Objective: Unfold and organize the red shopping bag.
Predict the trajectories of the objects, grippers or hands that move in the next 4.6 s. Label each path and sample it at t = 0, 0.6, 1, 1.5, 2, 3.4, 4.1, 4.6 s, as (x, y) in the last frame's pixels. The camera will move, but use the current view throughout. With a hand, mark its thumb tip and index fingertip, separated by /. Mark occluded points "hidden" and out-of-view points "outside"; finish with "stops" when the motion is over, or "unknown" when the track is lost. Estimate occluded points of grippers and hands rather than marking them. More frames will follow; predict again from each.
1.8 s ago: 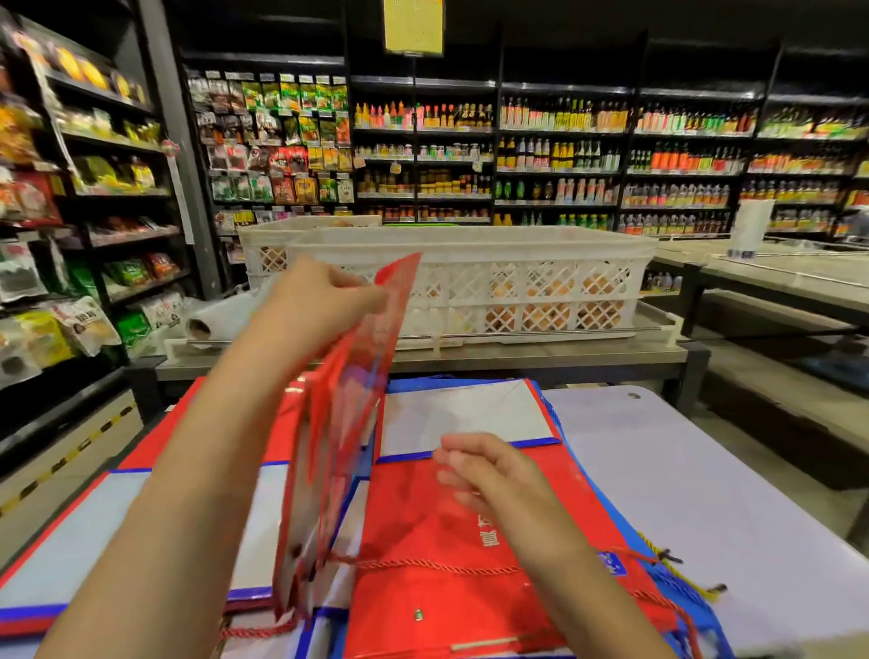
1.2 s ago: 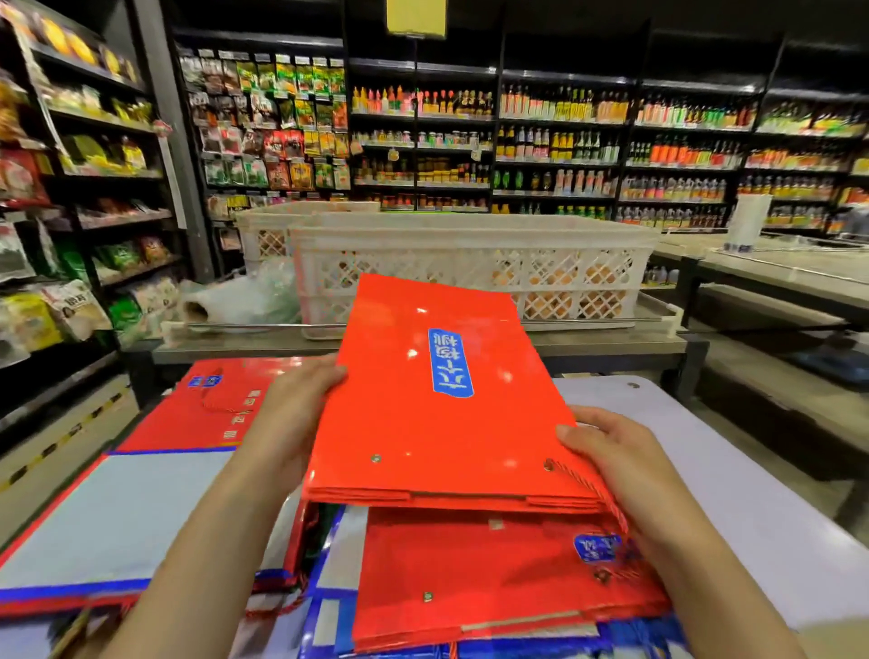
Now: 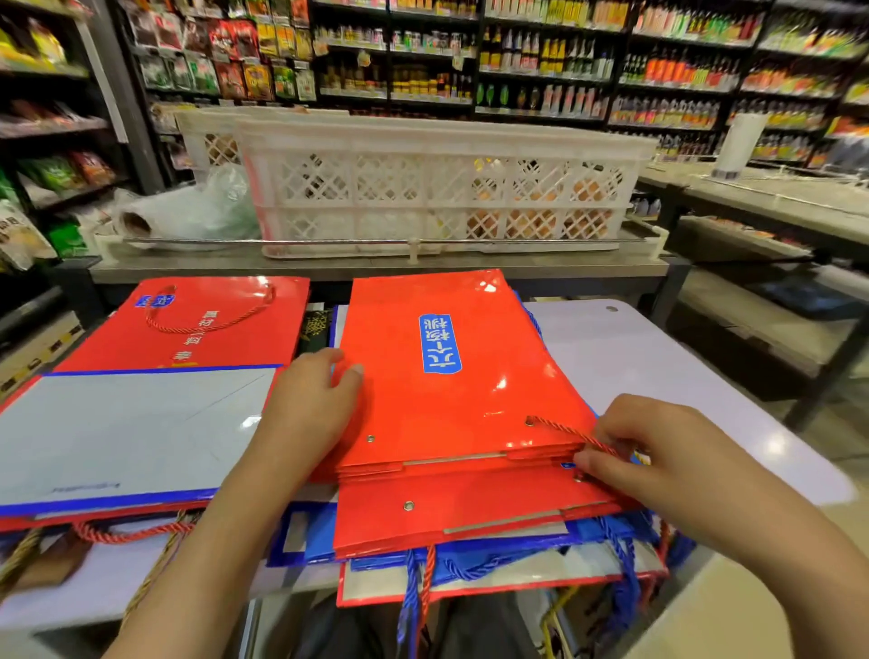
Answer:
orange-red paper bag with blue center label: (441, 364) (433, 361) (433, 361) (433, 361) (433, 361) (449, 340) (447, 339) (443, 330)
left hand: (357, 353)/(348, 353) (583, 440)/(568, 450) (453, 358)/(476, 388) (369, 367)/(389, 397) (378, 392)/(374, 393) (420, 426)/(407, 386) (417, 417)/(411, 380) (366, 374)/(385, 384)
right hand: (564, 458)/(605, 471) (529, 352)/(505, 343) (498, 354)/(483, 341) (536, 324)/(521, 337) (384, 389)/(374, 394) (423, 387)/(407, 391) (450, 387)/(416, 382) (420, 399)/(419, 393)

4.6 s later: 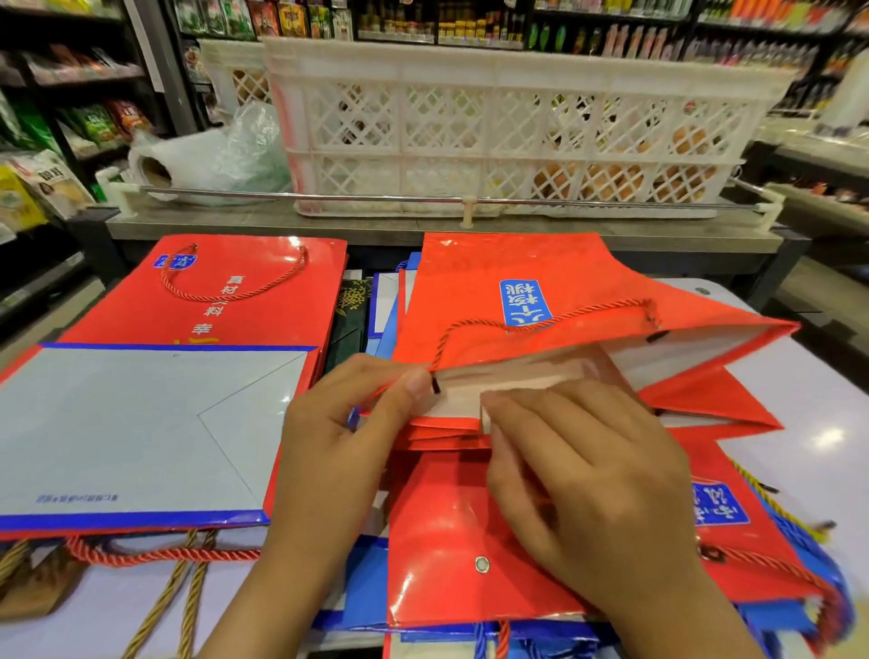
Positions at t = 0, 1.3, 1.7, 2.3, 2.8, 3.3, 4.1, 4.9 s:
orange-red paper bag with blue center label: (543, 326) (544, 332) (543, 336) (535, 338) (532, 336) (529, 334) (540, 328) (558, 347)
left hand: (425, 379)/(450, 393) (462, 395)/(469, 426) (455, 390)/(462, 425) (451, 401)/(459, 418) (454, 397)/(459, 405) (454, 399)/(460, 413) (409, 308)/(415, 336) (492, 267)/(515, 207)
right hand: (499, 417)/(491, 403) (473, 433)/(478, 454) (476, 451)/(482, 467) (486, 366)/(465, 370) (489, 356)/(496, 380) (500, 354)/(488, 362) (559, 437)/(504, 377) (412, 182)/(458, 226)

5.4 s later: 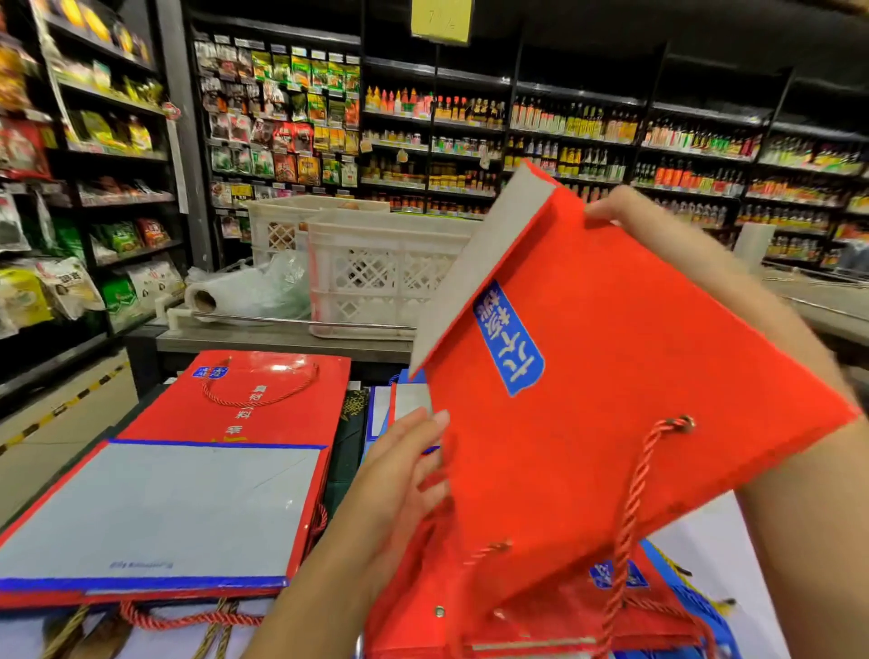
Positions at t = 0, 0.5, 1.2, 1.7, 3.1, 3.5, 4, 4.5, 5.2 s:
orange-red paper bag with blue center label: (584, 380) (404, 420) (227, 464) (231, 468) (211, 461) stops
red paper bag with blue trim and white lettering: (530, 611) (530, 611) (530, 611) (530, 611) (530, 611) (471, 497) (476, 463) (483, 455) (467, 457)
left hand: (461, 427)/(448, 411) (294, 413)/(306, 372) (149, 451)/(143, 414) (156, 462)/(136, 427) (240, 431)/(230, 417) (455, 576)/(446, 492) (440, 512)/(441, 464) (443, 508)/(438, 460) (566, 554)/(524, 559)

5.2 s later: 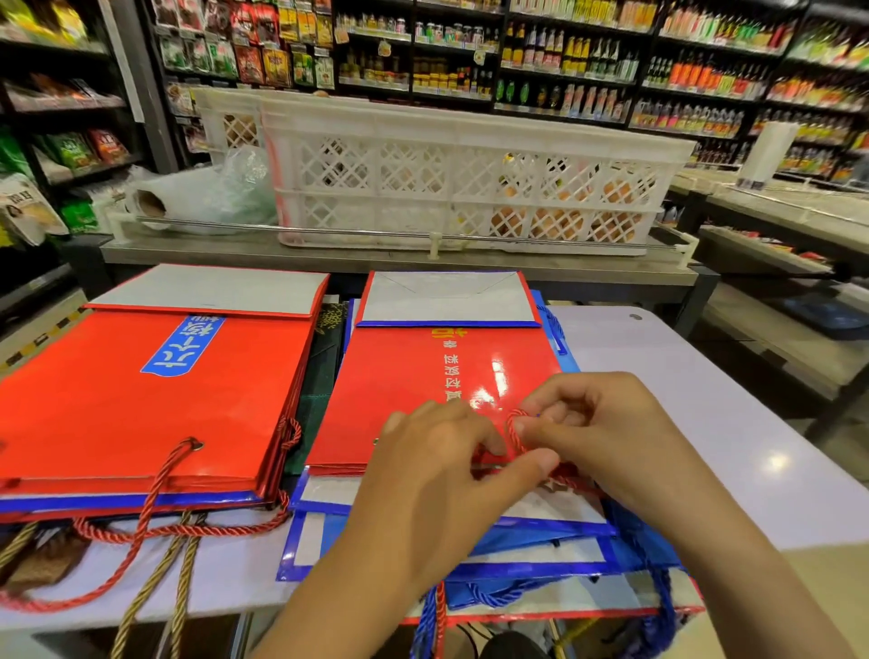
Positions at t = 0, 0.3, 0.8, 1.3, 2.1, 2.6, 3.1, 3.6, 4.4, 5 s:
red paper bag with blue trim and white lettering: (451, 364) (451, 364) (451, 364) (451, 364) (451, 364) (453, 361) (472, 357) stops
left hand: (557, 457)/(510, 464) (483, 408)/(481, 429) (457, 387)/(458, 394) (424, 400)/(432, 405) (389, 408)/(405, 386) (395, 458)/(382, 386) (421, 469)/(418, 411) (420, 436)/(414, 421) (417, 444)/(411, 421) (421, 425)/(432, 399)
right hand: (509, 427)/(513, 422) (518, 403)/(526, 417) (526, 352)/(515, 385) (452, 393)/(445, 336) (392, 412)/(390, 378) (426, 400)/(410, 398) (457, 393)/(440, 396) (450, 403)/(426, 403) (445, 416)/(426, 402) (457, 407)/(435, 404)

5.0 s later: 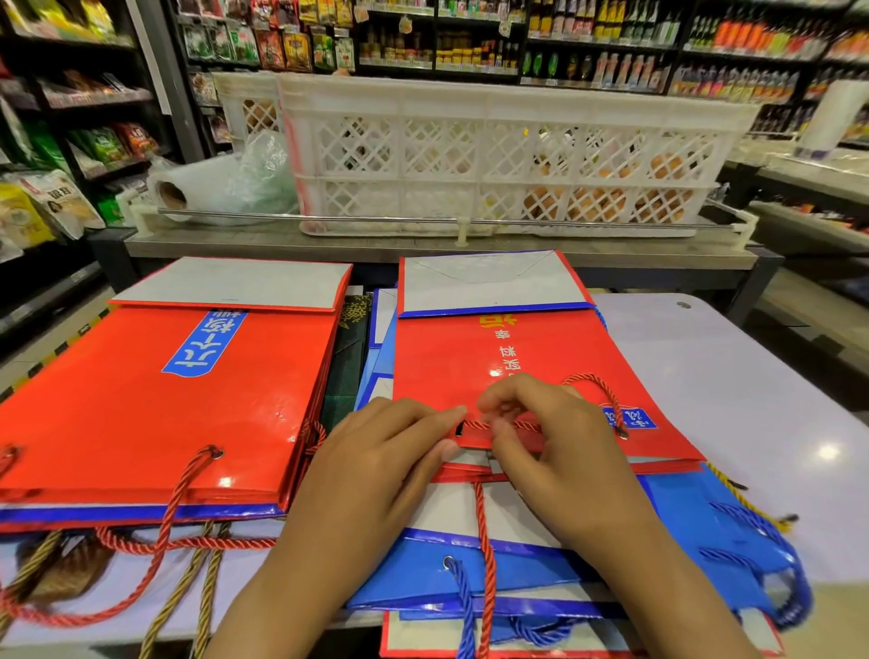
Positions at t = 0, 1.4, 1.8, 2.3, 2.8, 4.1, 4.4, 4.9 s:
red paper bag with blue trim and white lettering: (509, 351) (502, 351) (502, 348) (500, 351) (503, 350) (550, 344) (511, 345) (491, 336)
left hand: (455, 435)/(465, 404) (435, 399)/(451, 413) (444, 405)/(446, 425) (450, 413)/(449, 431) (454, 413)/(450, 430) (497, 326)/(501, 346) (620, 210)/(543, 262) unknown
right hand: (494, 415)/(469, 411) (464, 441)/(456, 431) (483, 334)/(506, 380) (446, 410)/(444, 424) (463, 388)/(465, 414) (671, 345)/(670, 337) (550, 331)/(552, 275) (476, 383)/(469, 371)

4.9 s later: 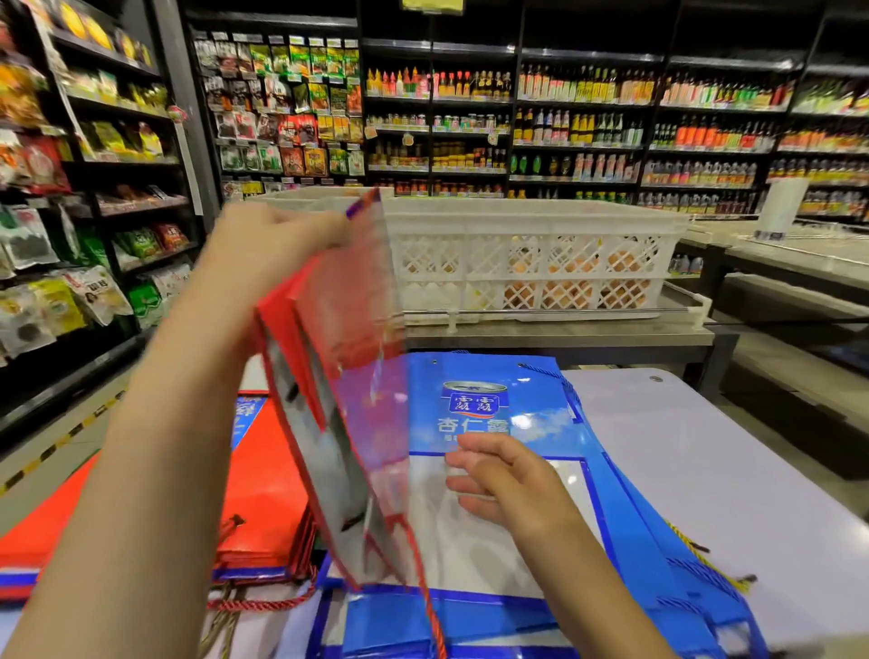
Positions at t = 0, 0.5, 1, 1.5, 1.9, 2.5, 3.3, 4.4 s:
red paper bag with blue trim and white lettering: (464, 416) (456, 410) (482, 441) (481, 441) (480, 443) (473, 441) stops
right hand: (454, 455)/(449, 445) (565, 453)/(562, 426) (581, 476)/(582, 456) (579, 480)/(586, 457) (584, 478)/(588, 457) (501, 456)/(491, 479) (446, 471)/(430, 492) (442, 469)/(435, 463)

